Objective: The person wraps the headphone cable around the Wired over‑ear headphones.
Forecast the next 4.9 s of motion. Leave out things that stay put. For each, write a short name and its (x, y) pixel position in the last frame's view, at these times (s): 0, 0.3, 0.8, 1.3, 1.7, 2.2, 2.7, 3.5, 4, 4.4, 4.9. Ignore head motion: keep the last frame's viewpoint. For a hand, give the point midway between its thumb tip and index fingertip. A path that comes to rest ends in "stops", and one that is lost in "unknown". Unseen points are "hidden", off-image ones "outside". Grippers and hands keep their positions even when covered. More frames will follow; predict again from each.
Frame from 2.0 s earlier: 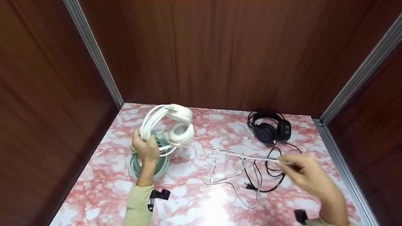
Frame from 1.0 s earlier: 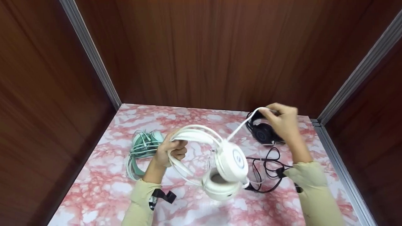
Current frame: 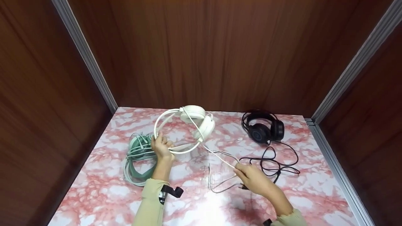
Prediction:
white wired over-ear headphones: (186, 128) (181, 131) (173, 133) (193, 151) (202, 165) (202, 132) (171, 125) (149, 124) (170, 133) (183, 159) (200, 167)
left hand: (164, 132) (161, 133) (162, 130) (185, 135) (182, 143) (175, 130) (151, 135) (134, 128) (159, 121) (178, 135) (174, 144)
right hand: (239, 171) (254, 176) (268, 163) (258, 118) (253, 115) (231, 143) (238, 166) (263, 165) (266, 143) (265, 127) (256, 125)

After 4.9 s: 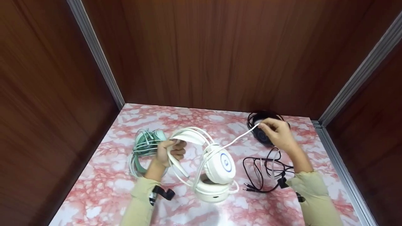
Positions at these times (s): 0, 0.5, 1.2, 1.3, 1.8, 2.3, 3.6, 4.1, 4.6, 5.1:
white wired over-ear headphones: (205, 164) (212, 141) (194, 126) (187, 125) (174, 121) (162, 119) (200, 167) (209, 172) (213, 152) (213, 151)
left hand: (179, 140) (190, 133) (172, 133) (166, 132) (151, 129) (140, 126) (193, 145) (181, 147) (185, 144) (188, 143)
right hand: (261, 124) (244, 145) (237, 168) (240, 170) (249, 175) (269, 177) (263, 145) (256, 135) (239, 156) (232, 161)

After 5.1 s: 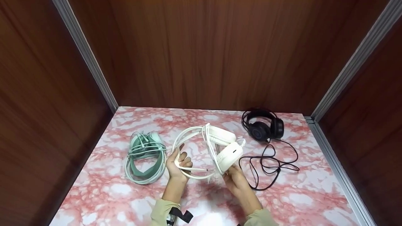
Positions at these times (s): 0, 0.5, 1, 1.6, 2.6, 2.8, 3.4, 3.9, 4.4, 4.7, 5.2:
white wired over-ear headphones: (209, 151) (207, 154) (203, 155) (199, 150) (187, 134) (187, 134) (188, 136) stops
left hand: (184, 144) (183, 151) (182, 156) (181, 151) (176, 142) (177, 140) (179, 148) (185, 158) (194, 174) (203, 175) (214, 171)
right hand: (227, 159) (227, 167) (228, 166) (225, 164) (240, 179) (239, 179) (236, 181) (237, 181) (238, 180) (243, 166) (257, 131)

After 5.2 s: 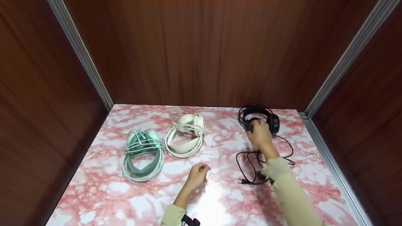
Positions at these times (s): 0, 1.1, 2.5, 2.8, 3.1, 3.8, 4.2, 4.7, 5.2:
black wired over-ear headphones: (259, 121) (258, 122) (223, 164) (213, 169) (210, 169) (202, 165) (205, 158) (207, 148) (209, 142)
left hand: (213, 166) (211, 164) (202, 156) (195, 164) (192, 166) (177, 160) (179, 156) (184, 152) (187, 153)
right hand: (254, 126) (262, 124) (242, 174) (234, 179) (231, 178) (234, 167) (236, 151) (226, 157) unknown

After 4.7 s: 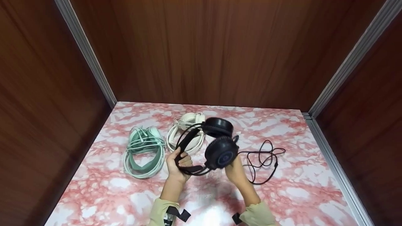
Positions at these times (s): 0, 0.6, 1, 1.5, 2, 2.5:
black wired over-ear headphones: (207, 146) (210, 141) (199, 138) (178, 136) (171, 133) (175, 122)
left hand: (184, 150) (188, 151) (177, 150) (161, 143) (156, 137) (160, 125)

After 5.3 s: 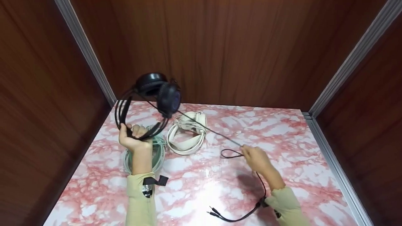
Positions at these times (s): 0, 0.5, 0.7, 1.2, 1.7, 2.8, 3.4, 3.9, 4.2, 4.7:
black wired over-ear headphones: hidden (151, 106) (157, 115) (182, 128) (200, 143) (199, 116) (178, 108) (143, 110) (145, 114) (171, 129)

